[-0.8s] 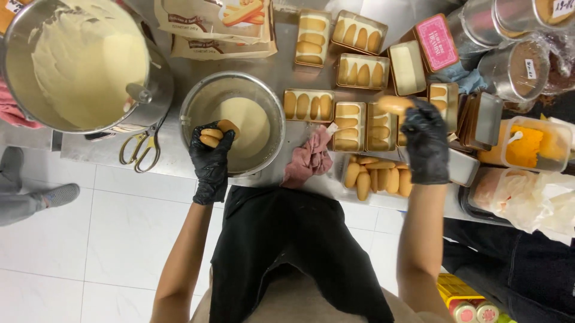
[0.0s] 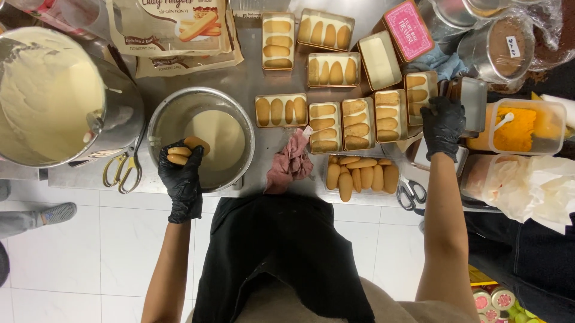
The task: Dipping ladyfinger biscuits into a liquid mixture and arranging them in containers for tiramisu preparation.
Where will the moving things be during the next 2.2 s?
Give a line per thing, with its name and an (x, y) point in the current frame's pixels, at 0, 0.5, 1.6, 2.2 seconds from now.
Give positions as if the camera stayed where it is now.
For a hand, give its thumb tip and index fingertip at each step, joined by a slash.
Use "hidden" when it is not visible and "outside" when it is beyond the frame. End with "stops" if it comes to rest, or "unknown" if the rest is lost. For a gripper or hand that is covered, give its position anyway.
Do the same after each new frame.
ladyfinger biscuit: (419, 109) hidden (397, 127) (397, 127)
ladyfinger biscuit: (198, 144) (195, 143) (220, 147) (265, 129)
right hand: (422, 111)/(432, 103) (419, 107)/(429, 101) (240, 157)/(228, 145) (283, 131)/(281, 115)

